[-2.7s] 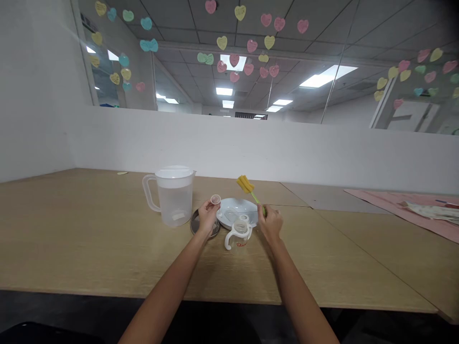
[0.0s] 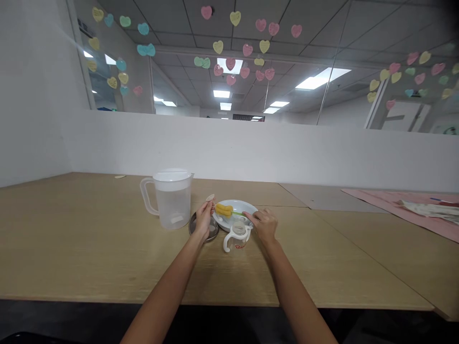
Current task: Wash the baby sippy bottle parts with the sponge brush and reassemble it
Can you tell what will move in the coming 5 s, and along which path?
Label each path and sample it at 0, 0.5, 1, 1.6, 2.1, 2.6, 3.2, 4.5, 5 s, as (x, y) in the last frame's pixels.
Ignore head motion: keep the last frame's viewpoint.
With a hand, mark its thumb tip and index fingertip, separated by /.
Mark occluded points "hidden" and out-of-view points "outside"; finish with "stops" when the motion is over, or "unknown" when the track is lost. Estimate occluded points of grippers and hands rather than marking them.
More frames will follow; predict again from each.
yellow sponge brush with green handle: (235, 213) (237, 210) (246, 204) (254, 201) (254, 210) (250, 213) (249, 207) (249, 208) (257, 206)
small round whitish bottle insert: (210, 198) (200, 196) (204, 207) (201, 222) (200, 233) stops
clear dome bottle cap: hidden hidden hidden hidden (225, 217) (224, 217) (219, 210) (219, 209) (205, 210)
left hand: (214, 201)/(215, 201) (202, 197)/(205, 197) (204, 208)/(204, 209) (208, 212)/(211, 213) (231, 219)/(233, 225) (230, 220)/(227, 213) (221, 215)/(221, 204) (222, 213)/(226, 201) (203, 215)/(204, 204)
right hand: (246, 213)/(253, 221) (251, 209)/(256, 219) (257, 204)/(261, 213) (269, 202)/(272, 208) (273, 202)/(266, 209) (270, 204)/(263, 211) (273, 200)/(267, 209) (268, 201)/(262, 208) (278, 205)/(273, 211)

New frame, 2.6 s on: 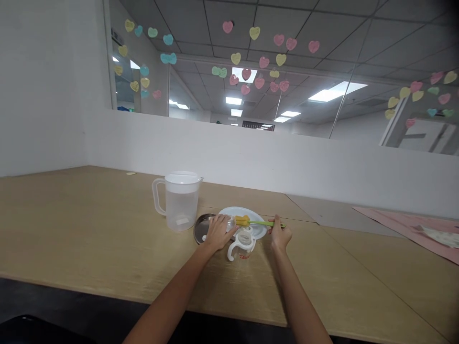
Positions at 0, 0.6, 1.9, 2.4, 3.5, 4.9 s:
yellow sponge brush with green handle: (256, 223) (256, 216) (255, 217) (264, 215) (265, 225) (261, 226)
clear dome bottle cap: (230, 224) (226, 216) (226, 215) (211, 215) (207, 222) (207, 222)
left hand: (235, 227)/(233, 220) (227, 221)/(228, 210) (229, 219)/(234, 208) (209, 219)/(210, 208) (235, 224)/(237, 223) (238, 230)/(241, 229)
right hand: (278, 215)/(270, 222) (281, 212)/(274, 220) (276, 212)/(270, 219) (286, 217)/(281, 223) (284, 215)/(272, 224) (286, 215)/(272, 223)

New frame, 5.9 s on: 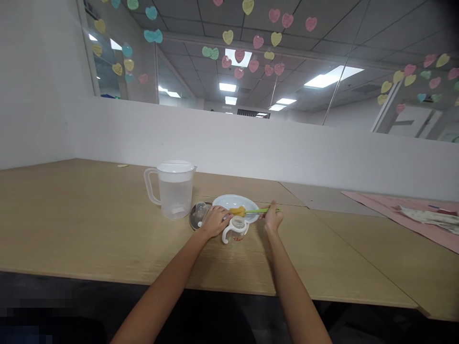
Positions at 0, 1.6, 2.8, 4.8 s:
yellow sponge brush with green handle: (252, 212) (257, 208) (260, 214) (259, 204)
translucent silicone bottle nipple: (228, 214) (223, 208) (205, 204) hidden
left hand: (231, 216)/(233, 217) (227, 208)/(229, 205) (206, 204)/(205, 206) (215, 209)/(219, 201)
right hand: (274, 200)/(264, 209) (284, 204)/(276, 211) (289, 205)/(275, 212) (280, 202)/(273, 211)

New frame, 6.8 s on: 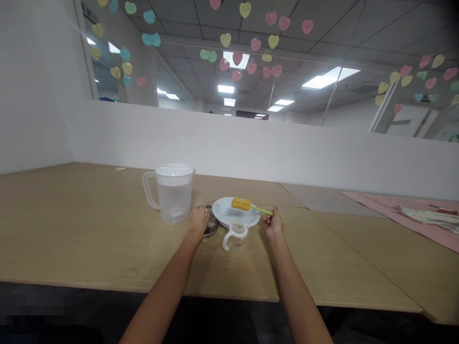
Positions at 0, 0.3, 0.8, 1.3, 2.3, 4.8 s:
clear sippy bottle with white handles: (237, 235) (237, 235) (237, 235) (257, 238) (219, 205) (251, 235)
left hand: (207, 211)/(205, 212) (207, 213)/(204, 211) (224, 208)/(225, 209) (261, 252)/(260, 224) (223, 211)/(221, 196) (255, 246)/(255, 219)

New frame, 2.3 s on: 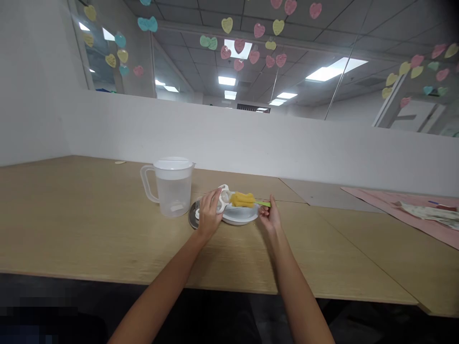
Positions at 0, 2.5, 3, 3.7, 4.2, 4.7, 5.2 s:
clear sippy bottle with white handles: (219, 200) (250, 229) stops
translucent silicone bottle nipple: (211, 218) (211, 218) (211, 218) hidden hidden (203, 201) (210, 194)
left hand: (223, 205)/(221, 190) (255, 241)/(255, 214) (254, 242)/(255, 215) (202, 210)/(205, 203) (206, 209)/(206, 211) (206, 209)/(205, 208) (203, 196)/(207, 190)

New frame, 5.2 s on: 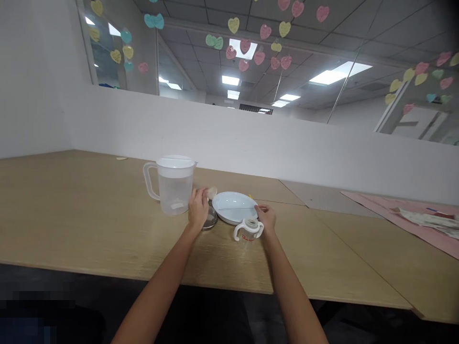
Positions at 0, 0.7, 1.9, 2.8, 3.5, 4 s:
translucent silicone bottle nipple: (211, 193) (226, 204) (229, 202) (231, 203) stops
thin wire straw brush: (240, 207) (254, 203) stops
left hand: (204, 195)/(208, 188) (224, 206)/(227, 205) (223, 205)/(227, 203) (226, 206)/(228, 204) (226, 206)/(228, 206) (228, 207)/(230, 208)
right hand: (257, 206)/(258, 208) (270, 202)/(272, 205) stops

